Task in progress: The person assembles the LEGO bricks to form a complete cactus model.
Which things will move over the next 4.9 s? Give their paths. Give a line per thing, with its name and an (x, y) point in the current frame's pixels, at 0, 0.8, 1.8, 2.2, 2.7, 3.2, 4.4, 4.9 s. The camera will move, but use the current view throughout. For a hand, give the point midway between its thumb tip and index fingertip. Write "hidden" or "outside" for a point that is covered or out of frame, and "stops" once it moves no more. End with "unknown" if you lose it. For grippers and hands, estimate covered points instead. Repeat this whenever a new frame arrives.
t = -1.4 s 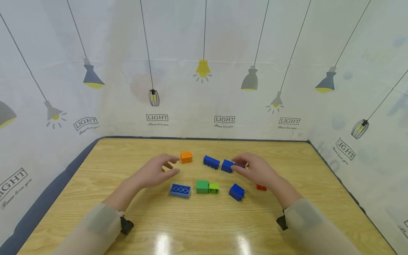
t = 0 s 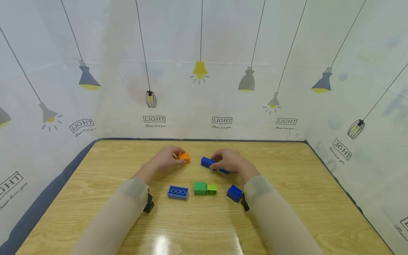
orange square brick: (184, 158) (184, 158) (190, 165) (193, 174) (198, 185) (200, 185) (204, 170) (203, 171)
long dark blue brick: (208, 163) (210, 159) (226, 170) (229, 176) (229, 179) (231, 178) (222, 171) (219, 173)
left hand: (187, 157) (187, 157) (193, 165) (195, 174) (201, 184) (203, 183) (207, 169) (207, 170)
right hand: (211, 162) (212, 159) (229, 169) (232, 176) (230, 175) (228, 176) (220, 170) (217, 171)

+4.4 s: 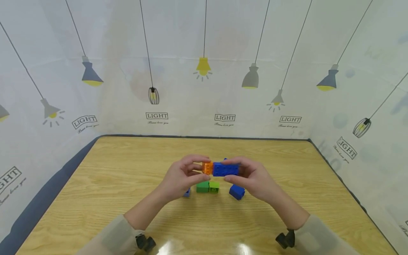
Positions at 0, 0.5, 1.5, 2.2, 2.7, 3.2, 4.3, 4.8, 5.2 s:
orange square brick: (208, 168) (207, 169) (207, 166) (207, 165) (208, 163) (211, 160) (212, 166) (208, 171) (205, 174)
long dark blue brick: (226, 169) (222, 171) (219, 170) (218, 172) (217, 171) (218, 169) (217, 174) stops
right hand: (223, 168) (220, 169) (218, 169) (216, 170) (215, 170) (217, 165) (216, 168) (221, 170) (222, 171)

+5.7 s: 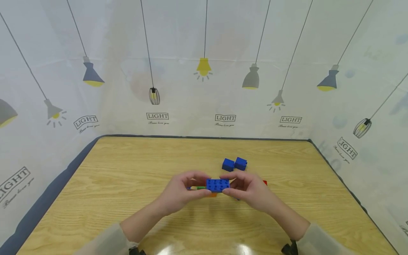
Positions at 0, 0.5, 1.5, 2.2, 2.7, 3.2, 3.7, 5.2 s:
orange square brick: (212, 195) (211, 209) (211, 213) stops
long dark blue brick: (217, 185) (217, 199) (216, 203) stops
lime green square brick: (215, 187) (215, 187) (215, 187) (215, 187) (215, 187) (215, 187) (215, 186) (205, 163)
left hand: (211, 183) (210, 196) (209, 200) (207, 190) (205, 172) (214, 177) (215, 184) (207, 163)
right hand: (222, 182) (220, 195) (219, 199) stops

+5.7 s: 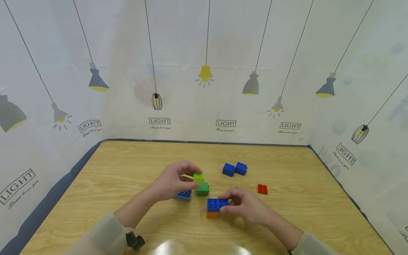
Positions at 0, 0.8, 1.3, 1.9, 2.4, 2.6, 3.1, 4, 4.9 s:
lime green square brick: (199, 178) (203, 188) (211, 198) (214, 198) stops
left hand: (201, 177) (204, 187) (211, 197) (215, 199) stops

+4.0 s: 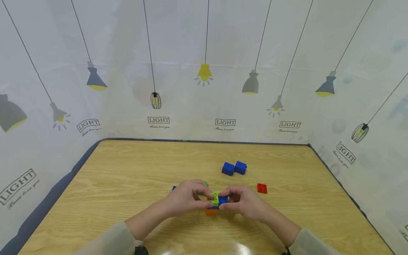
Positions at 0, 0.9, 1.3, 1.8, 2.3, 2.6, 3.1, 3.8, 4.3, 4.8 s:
long light blue brick: (174, 188) (174, 188) (174, 188) (174, 188) (174, 188) (174, 188) (181, 195) (180, 184) (177, 180) (173, 176)
left hand: (214, 199) (214, 199) (207, 193) (187, 181) (180, 185) (180, 188) (179, 190) (179, 180) (180, 177) (182, 173)

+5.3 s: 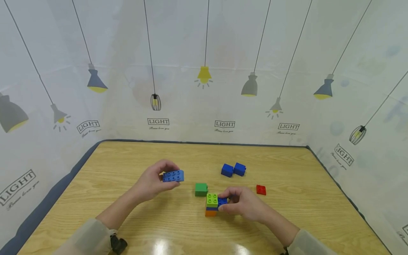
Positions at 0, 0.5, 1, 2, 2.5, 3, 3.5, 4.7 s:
long light blue brick: (173, 176) (178, 174) (185, 177) (199, 189) (206, 196) stops
left hand: (180, 175) (184, 172) (189, 176) (205, 186) (212, 194) stops

